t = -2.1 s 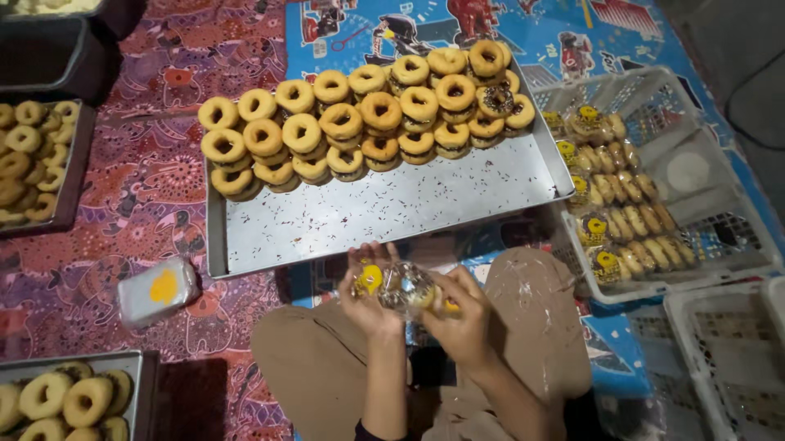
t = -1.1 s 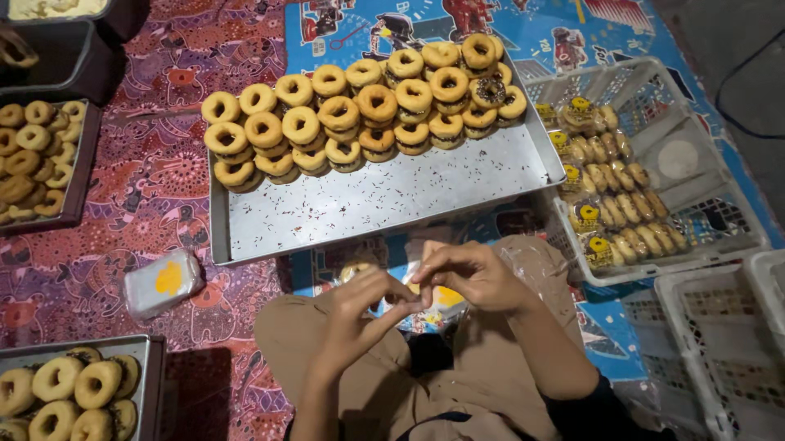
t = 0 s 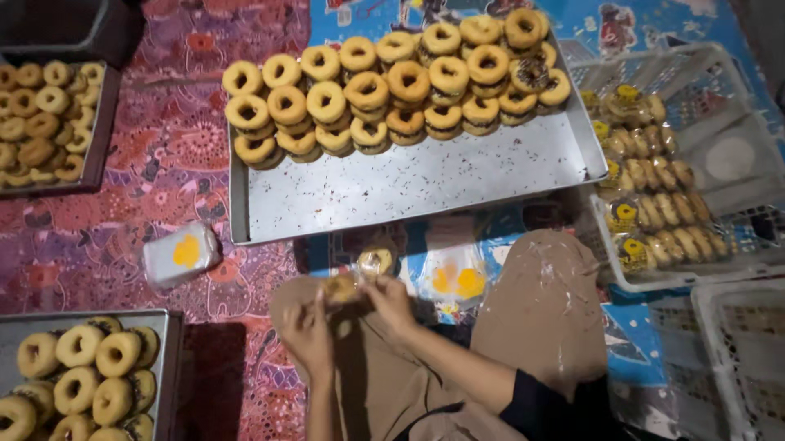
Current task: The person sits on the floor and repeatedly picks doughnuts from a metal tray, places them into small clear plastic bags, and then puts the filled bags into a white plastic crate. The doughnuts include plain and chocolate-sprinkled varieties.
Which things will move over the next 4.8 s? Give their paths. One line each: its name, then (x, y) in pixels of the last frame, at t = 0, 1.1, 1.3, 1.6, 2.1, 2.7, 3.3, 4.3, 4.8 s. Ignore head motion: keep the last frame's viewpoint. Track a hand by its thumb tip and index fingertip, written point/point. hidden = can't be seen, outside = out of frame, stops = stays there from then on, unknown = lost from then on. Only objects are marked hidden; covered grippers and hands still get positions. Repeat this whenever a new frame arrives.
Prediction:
large metal tray of doughnuts: (415, 132) (415, 132) (415, 132) (415, 132) (415, 132) (415, 132) (415, 132) (379, 152) (372, 188)
bagged chocolate-sprinkled doughnut: (342, 289) (465, 284) (502, 256) (534, 264) (636, 134) (628, 139) stops
bagged chocolate-sprinkled doughnut: (375, 261) (405, 251) (459, 272) (561, 250) (666, 132) hidden hidden (654, 157) hidden
bagged chocolate-sprinkled doughnut: hidden hidden (379, 257) (379, 257) (379, 257) (413, 282) (447, 308) (662, 179) (662, 179)
chocolate-sprinkled doughnut: (396, 48) (396, 48) (396, 48) (396, 48) (396, 48) (396, 48) (396, 48) (396, 48) (288, 133)
chocolate-sprinkled doughnut: (358, 54) (358, 54) (358, 54) (358, 54) (358, 54) (358, 54) (358, 54) (358, 54) (264, 168)
chocolate-sprinkled doughnut: (320, 62) (320, 62) (320, 62) (320, 62) (320, 62) (320, 62) (320, 62) (320, 62) (238, 207)
chocolate-sprinkled doughnut: (281, 71) (281, 71) (281, 71) (281, 71) (281, 71) (281, 71) (281, 71) (281, 71) (207, 246)
left hand: (321, 295)/(320, 305) (396, 268)/(393, 245) (434, 262)/(433, 269) (532, 244)/(523, 227) (500, 259)/(499, 255) (384, 271)/(384, 262) (460, 309)/(459, 259) (216, 220)/(208, 235) (337, 355)/(331, 363)
right hand: (361, 285)/(357, 286) (470, 282)/(475, 261) (501, 263)/(506, 252) (555, 250)/(528, 241) (651, 127)/(648, 139) (691, 165)/(683, 155) (462, 338)/(459, 273) (520, 232)/(511, 228) (477, 180)/(484, 181)

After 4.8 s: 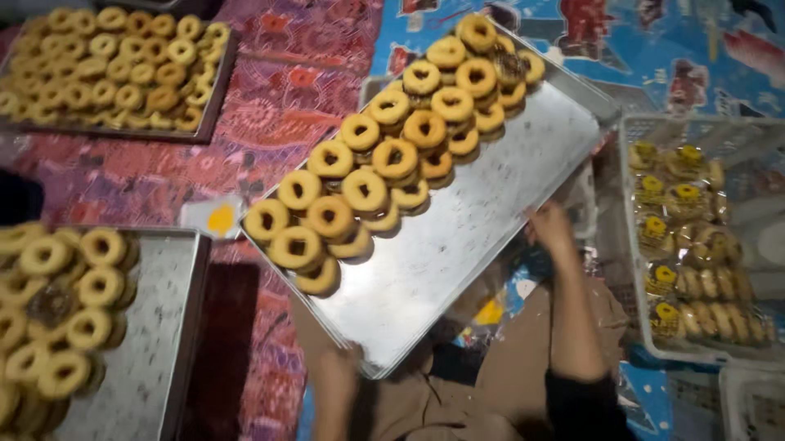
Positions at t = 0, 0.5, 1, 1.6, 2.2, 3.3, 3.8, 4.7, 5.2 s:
large metal tray of doughnuts: (423, 196) (420, 187) (430, 178) (446, 178) (461, 143) (479, 148) stops
chocolate-sprinkled doughnut: (358, 131) (341, 167) (348, 135) (447, 231) (449, 184) (478, 185) stops
chocolate-sprinkled doughnut: (330, 159) (336, 204) (348, 173) (491, 246) (495, 187) (521, 185) stops
chocolate-sprinkled doughnut: (299, 190) (327, 247) (352, 212) (538, 264) (541, 185) (566, 183) stops
chocolate-sprinkled doughnut: (266, 220) (316, 293) (354, 257) (463, 224) (591, 185) (615, 183) stops
left hand: (360, 348)/(352, 354) (236, 276)/(250, 268) (326, 287)/(326, 285) (340, 282)/(338, 278) (326, 225)/(301, 226) (603, 389)/(628, 342) (460, 418)/(466, 417) (292, 386)/(281, 366) (451, 281)/(440, 267)
right hand: (523, 207)/(529, 210) (549, 342)/(538, 351) (493, 320)/(476, 331) (593, 312)/(592, 299) (648, 212)/(651, 212) outside/(667, 427) (635, 401)/(625, 386) (480, 295)/(510, 283) (502, 277)/(519, 274)

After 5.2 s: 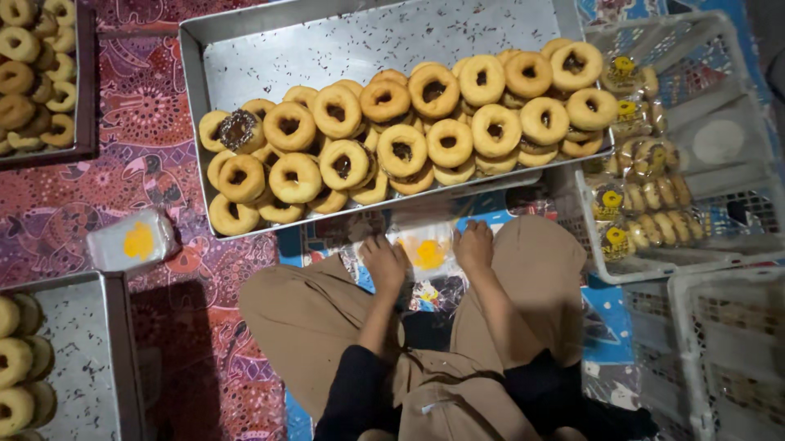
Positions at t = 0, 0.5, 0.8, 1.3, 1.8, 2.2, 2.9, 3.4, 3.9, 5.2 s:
chocolate-sprinkled doughnut: (401, 149) (401, 149) (401, 149) (401, 149) (411, 210) (377, 262) (426, 315) (339, 337) (332, 313) (380, 255)
chocolate-sprinkled doughnut: (449, 142) (449, 142) (449, 142) (449, 142) (449, 142) (449, 142) (449, 142) (449, 142) (449, 142) (429, 181)
clear plastic bag with yellow logo: hidden (433, 259) (430, 257) (399, 265) (334, 246) (366, 269) (426, 338) (336, 353) (336, 314) (379, 263)
clear plastic bag with yellow logo: hidden hidden hidden hidden hidden hidden hidden (428, 255) (428, 255) (342, 236)
left hand: (401, 246)/(388, 234) (423, 267)/(406, 243) (421, 251)/(406, 238) (370, 244)/(377, 227) (310, 243)/(325, 231) (331, 252)/(334, 224) (396, 308)/(390, 301) (310, 296)/(318, 295) (315, 310)/(309, 319) (315, 236)/(330, 225)
right hand: (452, 230)/(467, 223) (441, 238)/(440, 223) (426, 243)/(428, 243) (399, 290)/(400, 245) (403, 229)/(422, 186) (387, 279)/(397, 253) (428, 298)/(415, 288) (426, 278)/(414, 250) (371, 300)/(372, 307) (420, 219)/(442, 166)

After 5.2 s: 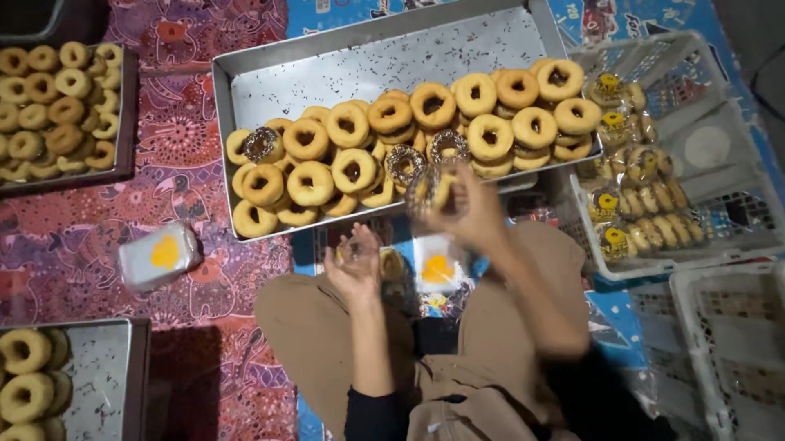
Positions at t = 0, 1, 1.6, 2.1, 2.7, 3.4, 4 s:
chocolate-sprinkled doughnut: (433, 192) (434, 317) (368, 297) (336, 287) hidden hidden hidden
chocolate-sprinkled doughnut: (489, 137) (489, 137) (489, 137) (489, 137) (489, 137) (485, 136) (383, 259)
clear plastic bag with yellow logo: (353, 254) (431, 312) (419, 311) (339, 287) hidden hidden hidden
clear plastic bag with yellow logo: hidden hidden hidden (436, 269) (435, 268) (370, 254) (374, 253)
left hand: (328, 253)/(342, 242) (412, 312)/(395, 277) (413, 319)/(410, 307) (319, 292)/(319, 300) (396, 259)/(377, 242) (342, 246)/(353, 242) (356, 251)/(355, 227)
right hand: (426, 228)/(444, 179) (440, 288)/(425, 280) (428, 297)/(428, 284) (356, 289)/(354, 291) (433, 262)/(437, 263) (466, 155)/(500, 123) (391, 280)/(393, 240)

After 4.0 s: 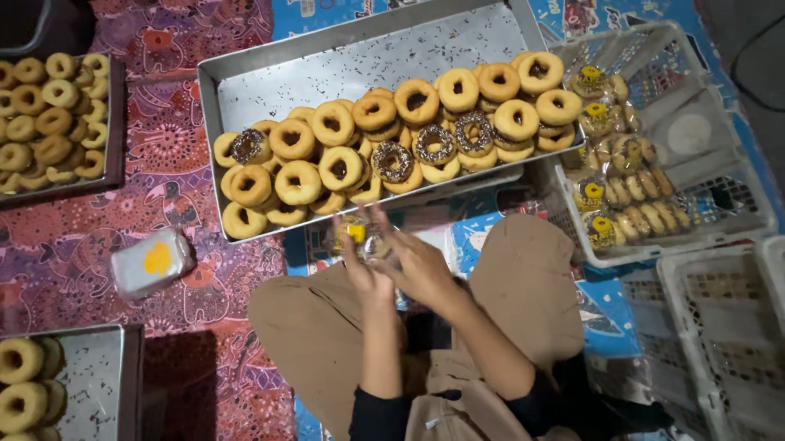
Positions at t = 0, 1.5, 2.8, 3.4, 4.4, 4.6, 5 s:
chocolate-sprinkled doughnut: (374, 247) (335, 307) hidden hidden hidden hidden hidden
chocolate-sprinkled doughnut: (516, 119) (516, 119) (515, 113) (490, 130) (454, 301) (430, 293) (366, 272)
clear plastic bag with yellow logo: (364, 240) (338, 305) hidden hidden hidden hidden hidden
clear plastic bag with yellow logo: hidden (429, 259) (372, 243) (365, 233) (446, 301) (409, 286) (352, 274)
left hand: (348, 243)/(347, 219) (310, 309)/(309, 313) (353, 228)/(360, 225) (340, 232)/(351, 220) (402, 265)/(401, 261) (407, 294)/(401, 285) (350, 282)/(345, 277)
right hand: (383, 269)/(384, 230) (355, 306)/(357, 306) (499, 136)/(527, 117) (478, 169)/(504, 131) (429, 259)/(420, 250) (420, 282)/(412, 272) (443, 259)/(428, 237)

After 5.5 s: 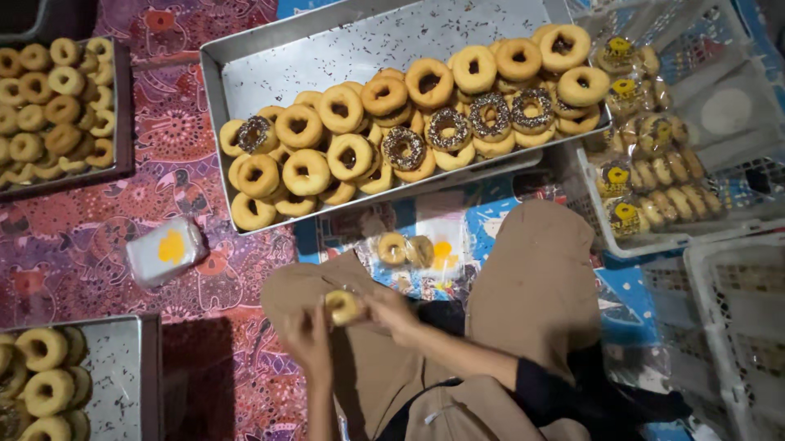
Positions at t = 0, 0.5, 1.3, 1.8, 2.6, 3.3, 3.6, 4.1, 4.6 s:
chocolate-sprinkled doughnut: (420, 251) (452, 242) (548, 237) (650, 163) stops
chocolate-sprinkled doughnut: (392, 250) (392, 250) (392, 250) (392, 250) (392, 250) (392, 250) (392, 250) (388, 254) (443, 285)
chocolate-sprinkled doughnut: (342, 306) (482, 275) (515, 272) (659, 147) (660, 128) (626, 123) (629, 121) (642, 117) (642, 117)
clear plastic bag with yellow logo: (346, 306) (480, 276) (506, 274) (658, 148) (659, 129) (625, 123) (629, 121) (642, 117) (642, 117)
left hand: (318, 303)/(315, 309) (416, 263)/(433, 243) (507, 228)/(505, 208) (423, 255)/(425, 250) (422, 259)/(425, 257) (408, 260)/(410, 258) (379, 249)/(369, 245) (396, 249)/(394, 232) (445, 282)/(442, 257)
right hand: (357, 291)/(360, 296) (467, 285)/(482, 260) (510, 279)/(523, 244) (641, 149)/(654, 154) (693, 122)/(713, 119) (604, 135)/(645, 105) (607, 123)/(658, 96) (622, 174)/(639, 145) (436, 302)/(435, 254)

